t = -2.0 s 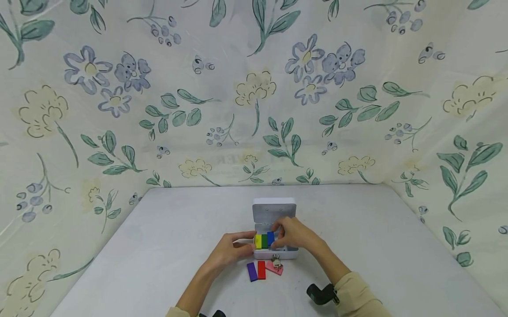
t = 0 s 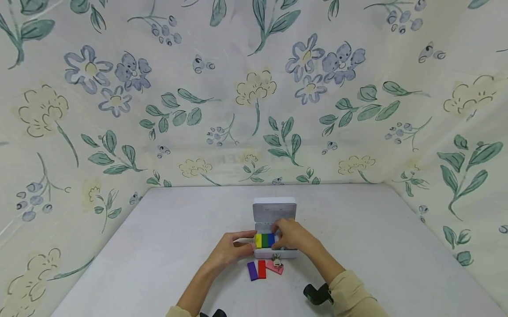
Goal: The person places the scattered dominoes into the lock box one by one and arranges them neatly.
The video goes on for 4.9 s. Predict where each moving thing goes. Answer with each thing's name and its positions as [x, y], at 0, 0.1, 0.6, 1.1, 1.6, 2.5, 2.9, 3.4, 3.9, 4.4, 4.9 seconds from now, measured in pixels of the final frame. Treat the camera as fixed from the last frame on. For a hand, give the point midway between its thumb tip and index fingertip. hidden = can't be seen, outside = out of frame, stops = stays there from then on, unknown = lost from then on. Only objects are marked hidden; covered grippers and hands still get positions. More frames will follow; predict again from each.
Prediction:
right hand: [266, 242] [266, 242] [266, 240] [268, 242] [268, 247] [256, 260] [251, 268] [246, 272] stops

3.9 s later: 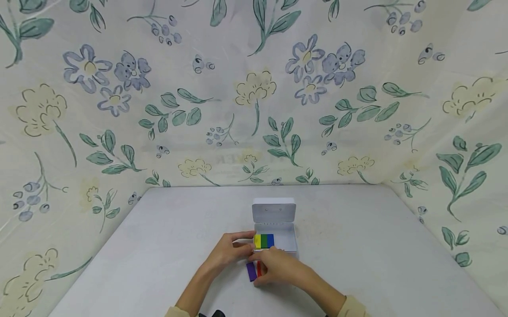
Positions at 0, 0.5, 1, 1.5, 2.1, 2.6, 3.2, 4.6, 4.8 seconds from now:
purple domino: [252, 271] [252, 272] [253, 272] [253, 273] [254, 270] [259, 260] [266, 250] [279, 237] [280, 236]
right hand: [245, 275] [246, 274] [248, 276] [248, 276] [249, 273] [255, 263] [262, 252] [275, 239] [276, 238]

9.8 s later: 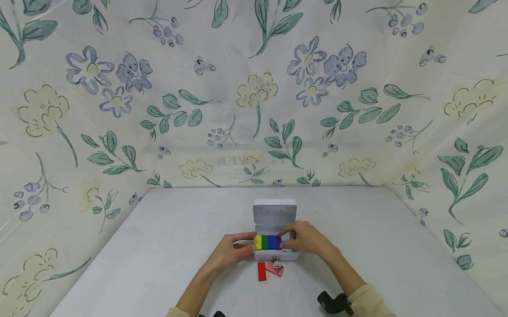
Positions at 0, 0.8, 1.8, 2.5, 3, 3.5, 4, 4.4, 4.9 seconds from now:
left hand: [251, 241] [251, 241] [251, 241] [251, 240] [252, 240] [250, 240] [249, 249] [252, 260] [253, 270]
right hand: [274, 242] [282, 236] stops

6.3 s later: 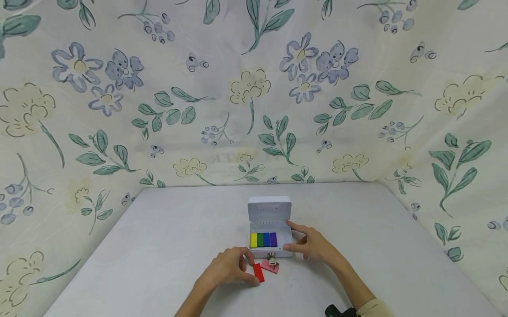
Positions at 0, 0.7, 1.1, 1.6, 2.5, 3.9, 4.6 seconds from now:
red domino: [259, 273] [258, 273] [257, 274] [257, 273] [258, 270] [261, 259] [263, 246]
left hand: [251, 274] [250, 274] [250, 276] [250, 275] [251, 274] [254, 261] [257, 248]

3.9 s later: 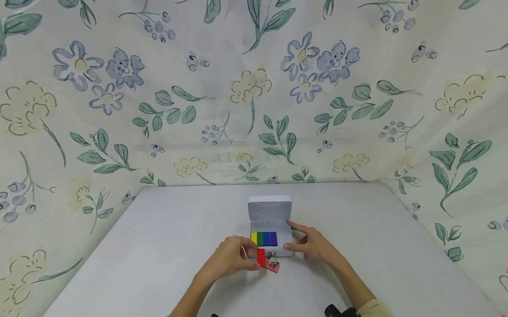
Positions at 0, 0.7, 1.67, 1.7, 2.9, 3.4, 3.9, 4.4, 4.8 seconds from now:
red domino: [261, 258] [264, 245] [270, 234] [270, 234] [279, 233] [280, 235] stops
left hand: [254, 260] [257, 247] [264, 236] [264, 235] [273, 234] [275, 235] stops

